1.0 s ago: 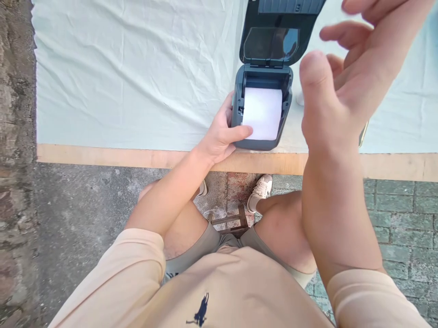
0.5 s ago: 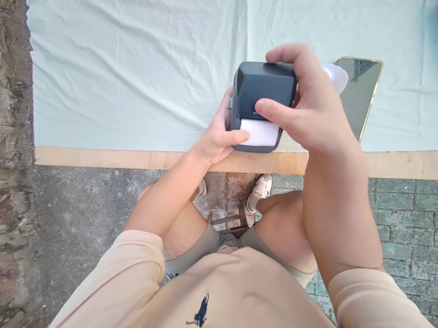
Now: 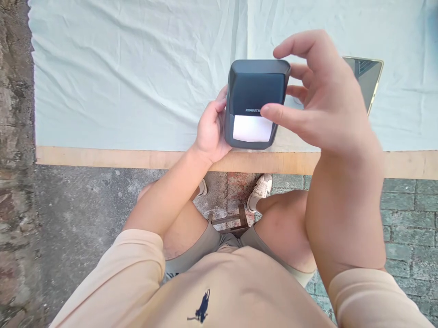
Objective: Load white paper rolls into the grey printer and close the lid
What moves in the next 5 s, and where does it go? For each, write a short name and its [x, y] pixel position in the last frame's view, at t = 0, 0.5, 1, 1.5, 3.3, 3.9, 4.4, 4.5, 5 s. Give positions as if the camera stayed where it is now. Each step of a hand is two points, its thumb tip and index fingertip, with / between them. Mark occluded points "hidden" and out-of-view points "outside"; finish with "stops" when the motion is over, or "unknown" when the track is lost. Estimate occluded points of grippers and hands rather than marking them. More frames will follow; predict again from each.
grey label printer with hinged lid: [256, 104] [260, 108] [259, 111] [256, 108] [252, 106] [249, 108] [245, 107] [245, 107] [253, 106]
white paper roll with wide black core: [252, 128] [264, 108] [283, 85] [320, 84] [295, 122] stops
white paper roll with narrow core: [332, 77] [332, 77] [332, 77] hidden outside [261, 90] [246, 98] [242, 102] [253, 112]
left hand: [225, 100]/[240, 99] [237, 101]/[255, 86] [242, 100]/[255, 89] [233, 93]/[255, 95] [230, 97]/[246, 93] [231, 97]/[240, 85] [225, 92]/[241, 94] [226, 94]/[239, 91] [250, 121]/[244, 92]

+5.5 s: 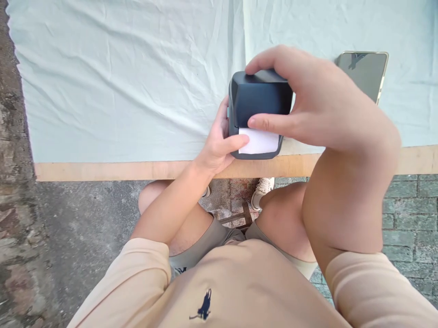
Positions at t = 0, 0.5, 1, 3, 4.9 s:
white paper roll with narrow core: [259, 140] [251, 142] [247, 141] [336, 58] [306, 106]
left hand: [253, 129]/[247, 101] [221, 100]/[246, 94] [223, 111]/[238, 105] [223, 103]/[249, 103] [223, 101]/[249, 99]
right hand: [257, 120]/[249, 80] [249, 124]/[243, 85] [270, 134]/[253, 87] [314, 78]/[316, 45] unknown

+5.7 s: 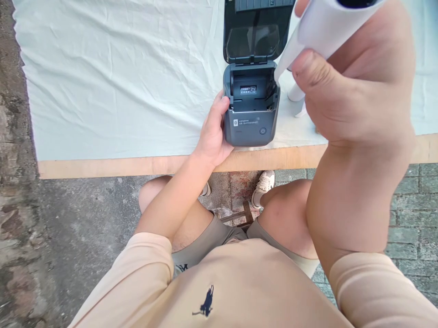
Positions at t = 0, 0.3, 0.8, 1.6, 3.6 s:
grey label printer with hinged lid: [251, 104] [251, 106] [252, 107] [261, 111] [258, 108]
white paper roll with wide black core: [332, 27] [277, 75] [264, 90] [276, 92] [257, 113]
left hand: [224, 93]/[248, 92] [225, 94]/[245, 93] [229, 94]/[245, 91] [242, 101]/[251, 89] [246, 110]/[248, 94]
right hand: [297, 57]/[290, 19] [267, 87]/[272, 67] [258, 94]/[270, 81] [274, 111]/[292, 90] unknown

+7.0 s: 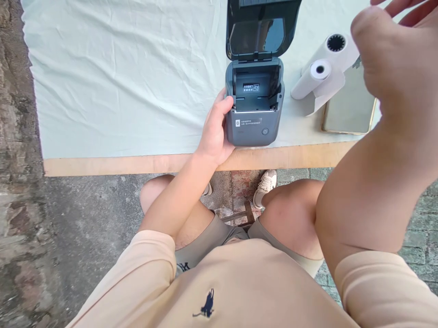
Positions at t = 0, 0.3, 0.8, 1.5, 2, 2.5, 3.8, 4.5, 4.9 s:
white paper roll with narrow core: [311, 79] [311, 79] [311, 79] [318, 67] [309, 21] [306, 32] [256, 93] [256, 99] [250, 85]
left hand: [226, 95]/[248, 91] [227, 94]/[248, 92] [224, 95]/[247, 93] [226, 94]/[249, 93] [227, 91]/[251, 89] [227, 93]/[248, 89] [234, 93]/[249, 94] [242, 104]/[245, 91] [236, 99]/[243, 97]

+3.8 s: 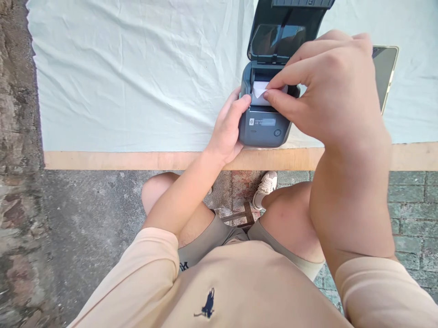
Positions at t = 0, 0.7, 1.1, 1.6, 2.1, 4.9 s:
white paper roll with narrow core: [268, 93] [270, 99] [264, 84] [262, 102] [273, 112] [262, 130]
left hand: [246, 92]/[261, 94] [254, 103]/[257, 90] [248, 98]/[255, 97] [251, 101]/[257, 97] [270, 127]/[259, 87] [238, 95]/[246, 110]
right hand: [271, 91]/[267, 95] [271, 109]/[273, 90] [279, 99]/[271, 82] [271, 112]/[271, 119] unknown

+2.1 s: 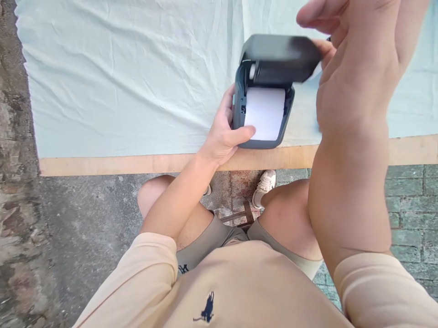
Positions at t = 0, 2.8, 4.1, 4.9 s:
grey label printer with hinged lid: [264, 103] [261, 101] [273, 116] [261, 108]
white paper roll with narrow core: [264, 111] [255, 129] [276, 122] [340, 94]
left hand: [261, 127]/[250, 86] [229, 96]/[239, 110] [262, 112]/[266, 101] [238, 97]/[250, 102]

